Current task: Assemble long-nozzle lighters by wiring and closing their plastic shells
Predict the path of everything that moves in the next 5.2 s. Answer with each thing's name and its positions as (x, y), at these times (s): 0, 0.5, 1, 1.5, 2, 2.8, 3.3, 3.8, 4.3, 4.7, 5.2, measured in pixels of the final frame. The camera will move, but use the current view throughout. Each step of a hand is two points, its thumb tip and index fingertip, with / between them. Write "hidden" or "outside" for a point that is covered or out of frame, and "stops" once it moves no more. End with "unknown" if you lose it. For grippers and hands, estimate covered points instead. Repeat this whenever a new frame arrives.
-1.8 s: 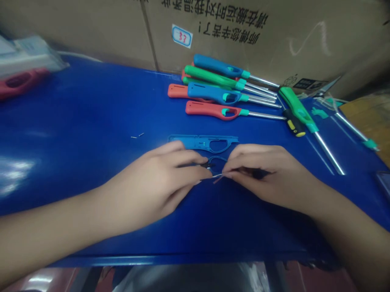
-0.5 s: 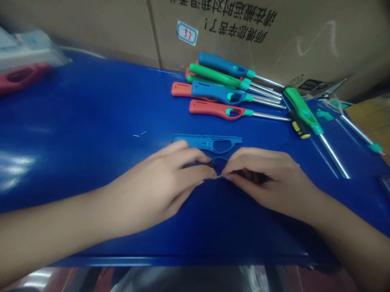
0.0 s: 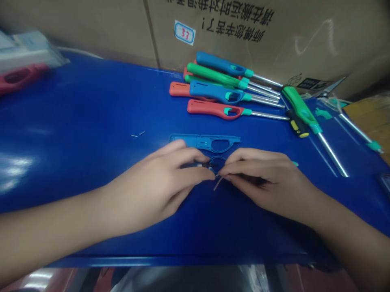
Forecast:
blue long-nozzle lighter body: (218, 166) (217, 166) (216, 166) (216, 167) (217, 168) (216, 168) (215, 168) (211, 171) (210, 172) (217, 172) (221, 172)
left hand: (196, 178)/(215, 178) (196, 178)/(214, 177) (197, 178)/(213, 179) (196, 177)/(212, 179) (198, 178)/(209, 164) (202, 183)/(200, 178) (199, 183)/(204, 182) (198, 183)/(206, 184) (196, 180)/(207, 179) (198, 180)/(207, 172) (197, 181)/(216, 169)
right hand: (227, 173)/(216, 181) (228, 173)/(216, 181) (225, 175)/(214, 184) (229, 174)/(219, 180) (234, 171)/(224, 178) (232, 170)/(227, 175) (222, 170)/(225, 175) (218, 174)/(232, 177) (212, 177)/(228, 175) (234, 191)/(233, 189) (305, 112)/(295, 109)

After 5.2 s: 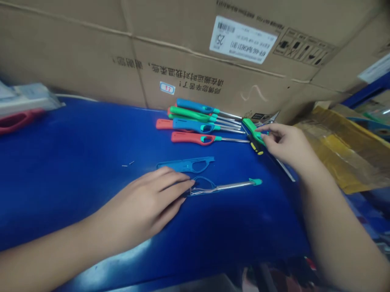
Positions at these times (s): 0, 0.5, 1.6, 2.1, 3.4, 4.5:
teal plastic trigger: (272, 135) (272, 135) hidden hidden (237, 161) (222, 162)
left hand: (182, 197)/(197, 185) (183, 194)/(197, 185) (178, 193)/(194, 184) (181, 194)/(195, 185) (181, 194)/(199, 191) (184, 195)/(194, 194)
right hand: (256, 137)/(251, 134) (285, 133)/(288, 132) (264, 134)/(265, 129) (276, 157)/(282, 151) (238, 168)/(229, 158) (227, 170)/(228, 163)

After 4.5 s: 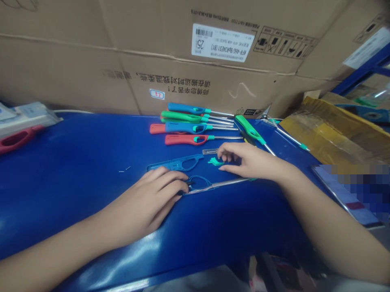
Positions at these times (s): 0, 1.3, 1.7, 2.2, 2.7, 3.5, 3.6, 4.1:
teal plastic trigger: (215, 161) (193, 184) (197, 185) (198, 185) (198, 185) (196, 185) (196, 184) (194, 182)
left hand: (179, 196)/(188, 195) (179, 195)/(194, 179) (177, 197)/(196, 184) (177, 198)/(197, 184) (174, 200)/(194, 183) stops
right hand: (220, 168)/(220, 162) (202, 185)/(205, 191) (209, 188)/(211, 189) (210, 187)/(211, 188) (209, 196)/(215, 191) (207, 188)/(208, 191) (206, 188)/(206, 190) (204, 183)/(205, 188)

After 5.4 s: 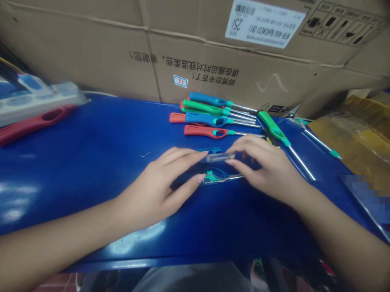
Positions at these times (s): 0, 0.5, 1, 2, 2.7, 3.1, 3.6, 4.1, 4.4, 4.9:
clear plastic gas tank: (218, 157) (194, 179) (195, 180) (198, 182) (200, 181) (201, 183) (201, 180) (199, 182) (195, 184) (195, 179)
left hand: (203, 179)/(209, 157) (199, 178)/(206, 178) (198, 181)/(204, 180) (200, 183)/(208, 183) (201, 180)/(208, 183) (202, 180)/(208, 184) (203, 179)/(209, 181) (200, 183)/(204, 184) (195, 183)/(197, 185) (192, 180)/(200, 179)
right hand: (230, 160)/(227, 156) (213, 182)/(209, 174) (215, 178)/(213, 180) (213, 180)/(214, 184) (213, 178)/(213, 185) (212, 179)/(212, 185) (215, 179)/(215, 183) (215, 179)/(212, 180) (216, 170)/(214, 170) (219, 174)/(211, 171)

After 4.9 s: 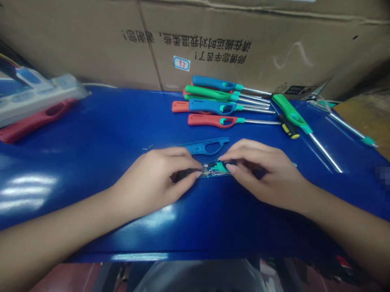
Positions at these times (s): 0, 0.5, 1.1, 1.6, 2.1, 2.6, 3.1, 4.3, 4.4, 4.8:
blue plastic shell cover: (200, 148) (200, 148) (200, 148) (200, 148) (200, 148) (200, 148) (200, 148) (213, 165) (212, 166) (209, 166)
left hand: (197, 174)/(206, 173) (197, 177)/(203, 173) (196, 177)/(202, 173) (200, 179)/(209, 171) (199, 179)/(220, 173) (199, 180)/(219, 172) (199, 179)/(220, 170) (202, 182)/(206, 162) (203, 181)/(206, 162) (199, 176)/(201, 162)
right hand: (228, 168)/(218, 164) (223, 185)/(205, 170) (220, 187)/(206, 167) (230, 170)/(226, 172) (229, 170)/(229, 173) (228, 168)/(224, 167) (237, 157)/(222, 158) (229, 174)/(221, 159) stops

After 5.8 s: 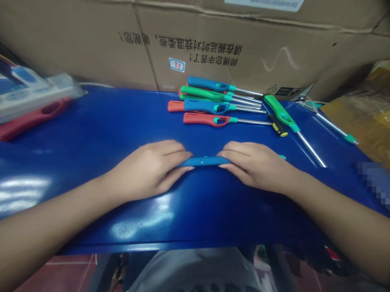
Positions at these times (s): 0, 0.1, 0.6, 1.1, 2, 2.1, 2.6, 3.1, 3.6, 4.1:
blue long-nozzle lighter body: (213, 162) (213, 163) (216, 162) (214, 172) (200, 138) (201, 138) (210, 154) (211, 164) (210, 159) (208, 165)
blue plastic shell cover: (203, 160) (203, 161) (206, 160) (205, 170) (185, 139) (185, 138) (195, 155) (196, 165) (196, 159) (194, 164)
teal plastic trigger: hidden hidden (221, 163) hidden hidden hidden (209, 156) (208, 159) (207, 163) (206, 165)
left hand: (191, 169)/(196, 160) (191, 169)/(196, 161) (200, 172)/(202, 152) (199, 184)/(196, 170) (179, 150)/(171, 148) (177, 150)/(171, 146) (193, 165)/(186, 166) (191, 172)/(189, 171) (193, 166)/(191, 162) (186, 171)/(190, 158)
right hand: (221, 166)/(218, 160) (221, 166)/(217, 160) (222, 156)/(218, 160) (217, 178)/(211, 170) (256, 135)/(252, 130) (257, 132)/(254, 131) (232, 159)/(225, 154) (228, 163)/(225, 164) (225, 161)/(224, 160) (263, 122)/(268, 123)

